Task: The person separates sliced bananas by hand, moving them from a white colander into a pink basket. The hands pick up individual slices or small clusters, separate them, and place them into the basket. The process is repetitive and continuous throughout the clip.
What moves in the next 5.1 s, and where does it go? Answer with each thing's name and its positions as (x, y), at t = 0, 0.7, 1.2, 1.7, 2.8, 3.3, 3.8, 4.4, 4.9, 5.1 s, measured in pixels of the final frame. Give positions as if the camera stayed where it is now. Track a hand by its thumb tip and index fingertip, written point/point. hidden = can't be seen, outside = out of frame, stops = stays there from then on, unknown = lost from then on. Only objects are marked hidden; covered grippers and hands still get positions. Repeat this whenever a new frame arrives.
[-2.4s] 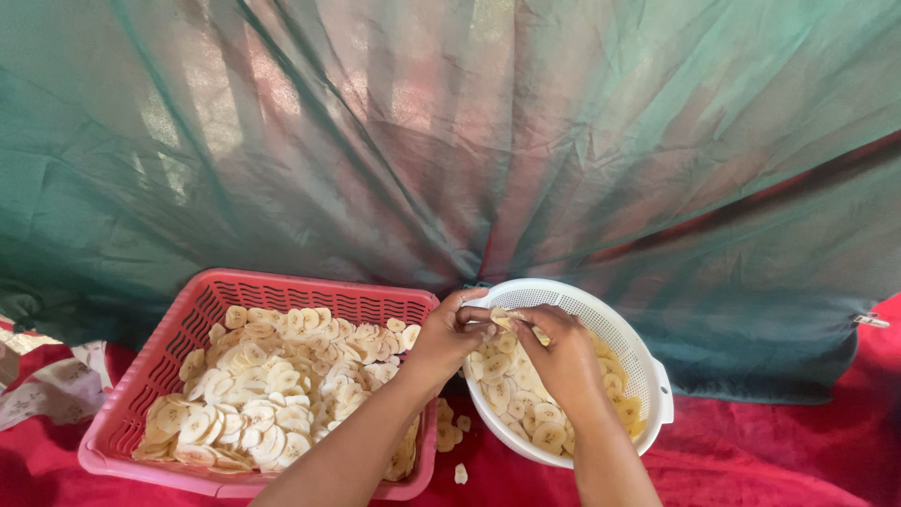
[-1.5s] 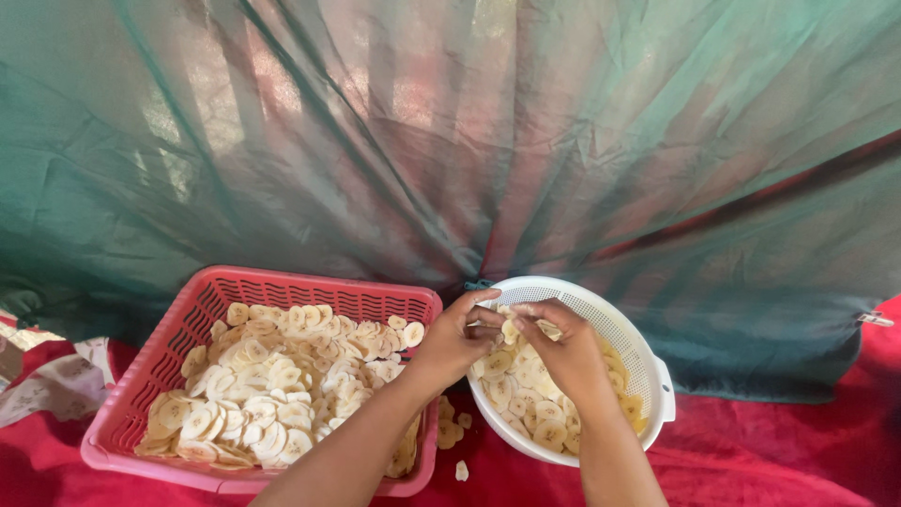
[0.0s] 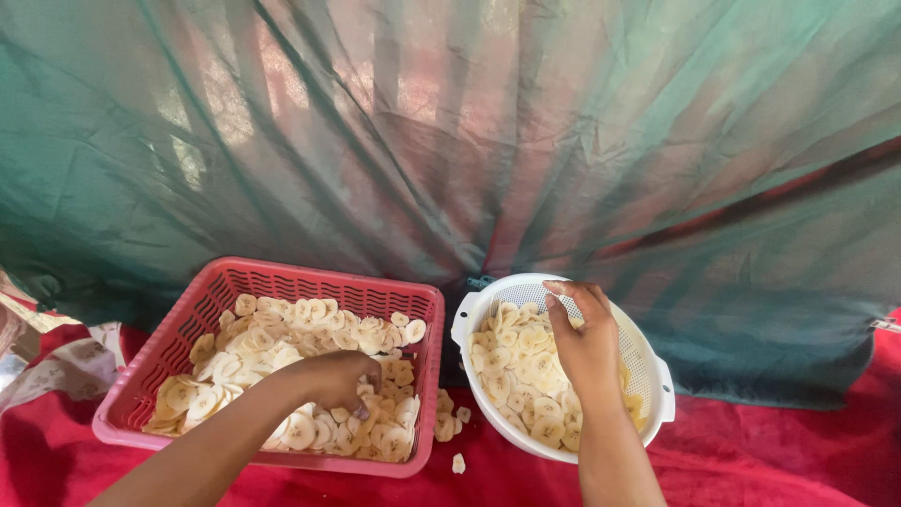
handful of banana slices: hidden (370, 403) (373, 315) (467, 329) (488, 345) (488, 346) (483, 342) (480, 332) (482, 330) (489, 346)
left hand: (358, 420)/(371, 391) (364, 434)/(384, 408) (367, 305)/(384, 287) (456, 298)/(485, 300) (477, 323)/(498, 315) (485, 335)/(500, 316) (474, 316)/(496, 310) (471, 338)/(494, 302) (471, 333)/(494, 300) (480, 350)/(506, 315)
right hand: (550, 301)/(550, 284) (546, 304)/(545, 288) (529, 313)/(526, 296) (487, 336)/(485, 311) (521, 310)/(520, 294) (506, 321)/(512, 298) (549, 296)/(558, 290) (502, 328)/(502, 317) (553, 292)/(557, 279) (507, 318)/(514, 289)

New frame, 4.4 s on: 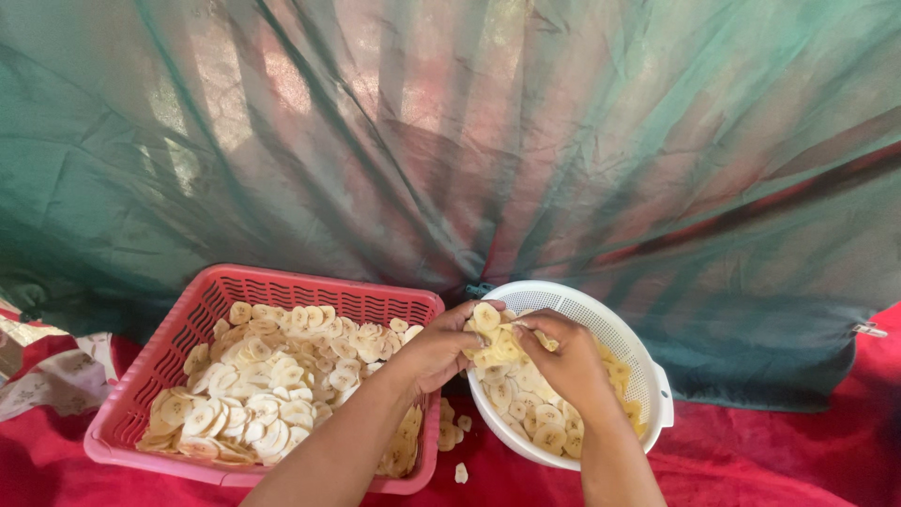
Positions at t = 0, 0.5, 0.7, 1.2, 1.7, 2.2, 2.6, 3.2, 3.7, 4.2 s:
handful of banana slices: (493, 338) (494, 336) (503, 352) (495, 333) (487, 327) (489, 325) (493, 324) (481, 308) (487, 314) (499, 338)
left hand: (484, 345)/(504, 309) (485, 340)/(505, 307) (493, 356)/(517, 321) (489, 333)/(500, 302) (493, 335)/(495, 296) (495, 337)/(497, 296) (495, 331)/(497, 295) (481, 312)/(477, 276) (488, 318)/(483, 280) (501, 328)/(504, 319)
right hand: (516, 334)/(515, 323) (567, 298)/(570, 285) (523, 324)/(528, 296) (563, 307)/(571, 297) (515, 330)/(514, 313) (516, 332)/(517, 313) (534, 322)/(529, 304) (563, 316)/(566, 298) (533, 321)/(525, 303) (525, 327)/(521, 314)

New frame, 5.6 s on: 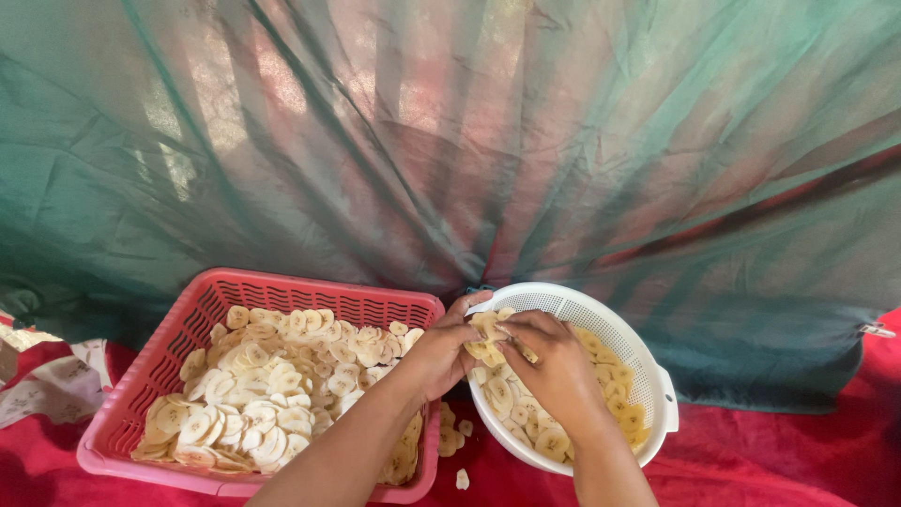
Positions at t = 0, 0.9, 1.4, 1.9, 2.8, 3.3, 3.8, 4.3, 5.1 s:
handful of banana slices: (489, 338) (496, 336) (487, 333) (492, 328) (495, 334) (502, 352) (492, 346) (497, 342) (485, 328)
left hand: (477, 336)/(494, 295) (483, 338)/(495, 296) (493, 336)/(491, 291) (489, 331)/(485, 287) (492, 338)/(493, 292) (500, 354)/(511, 307) (498, 332)/(502, 321) (494, 328)/(495, 324) (486, 333)/(491, 300)
right hand: (503, 348)/(502, 329) (544, 316)/(547, 302) (507, 341)/(509, 326) (544, 318)/(546, 307) (562, 311)/(565, 303) (537, 320)/(533, 314) (514, 335)/(519, 324) (540, 318)/(554, 306) (505, 342)/(515, 323)

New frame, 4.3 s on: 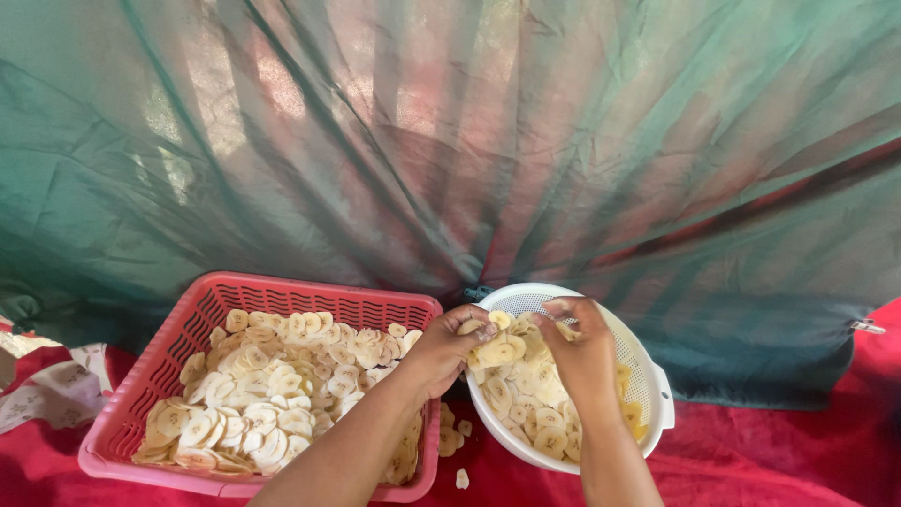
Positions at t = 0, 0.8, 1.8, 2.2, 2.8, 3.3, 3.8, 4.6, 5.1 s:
handful of banana slices: (494, 342) (482, 328) (490, 337) (494, 340) (482, 325) (490, 331) stops
left hand: (491, 329)/(492, 324) (483, 334)/(488, 301) (495, 355)/(502, 297) (497, 355)/(499, 296) (487, 331)/(482, 283) (493, 338)/(488, 284) (496, 341)/(489, 284) (487, 336)/(488, 284) (487, 343)/(487, 288)
right hand: (536, 318)/(550, 306) (502, 342)/(512, 323) (505, 340)/(513, 312) (512, 332)/(516, 320) (514, 333)/(518, 319) (538, 316)/(542, 307) (539, 316)/(543, 315) (507, 346)/(508, 313) (505, 344)/(507, 319)

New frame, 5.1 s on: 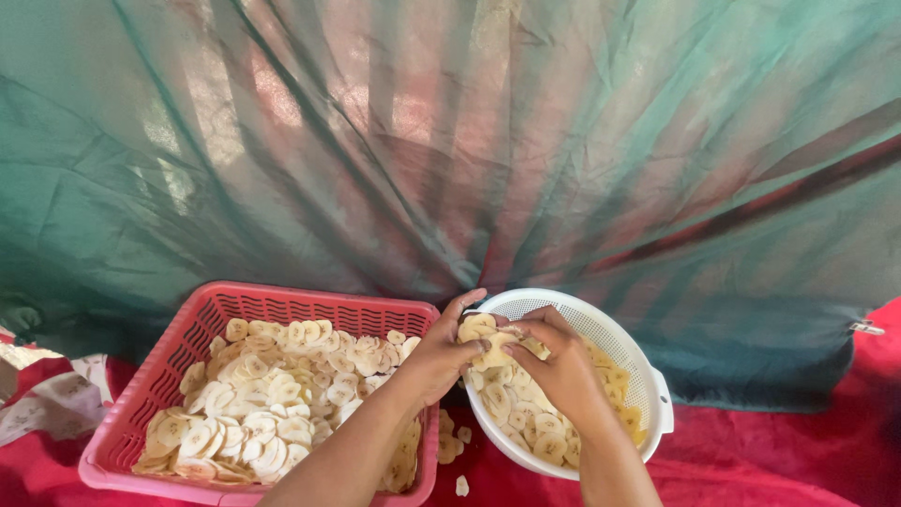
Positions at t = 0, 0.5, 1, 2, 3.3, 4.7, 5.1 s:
left hand: (485, 348)/(485, 293) (487, 342)/(482, 281) (486, 339)/(476, 282) (480, 335)/(468, 280) (483, 333)/(466, 283) (471, 340)/(486, 294) (478, 349)/(492, 297)
right hand: (504, 349)/(505, 324) (502, 353)/(507, 326) (517, 338)/(516, 314) (557, 313)/(558, 296) (501, 352)/(500, 331) (495, 354)/(495, 338) (508, 337)/(505, 323)

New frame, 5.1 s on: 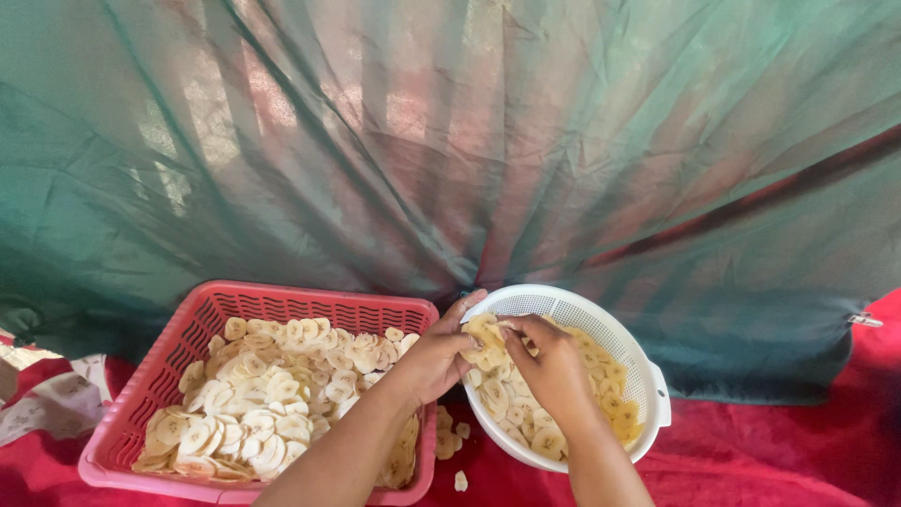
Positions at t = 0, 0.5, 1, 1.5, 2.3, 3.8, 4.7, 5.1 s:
handful of banana slices: (484, 341) (482, 333) (482, 335) (478, 333) (471, 319) (477, 340) stops
left hand: (474, 346)/(488, 294) (477, 340)/(481, 289) (488, 339)/(484, 291) (488, 336)/(483, 293) (476, 326)/(466, 276) (472, 333)/(484, 314) (488, 335)/(501, 327) (483, 330)/(494, 327)
right hand: (503, 334)/(501, 320) (561, 316)/(552, 289) (508, 333)/(502, 315) (548, 310)/(541, 317) (523, 322)/(530, 309) (551, 306)/(572, 306) (515, 330)/(508, 313) (508, 338)/(509, 315)

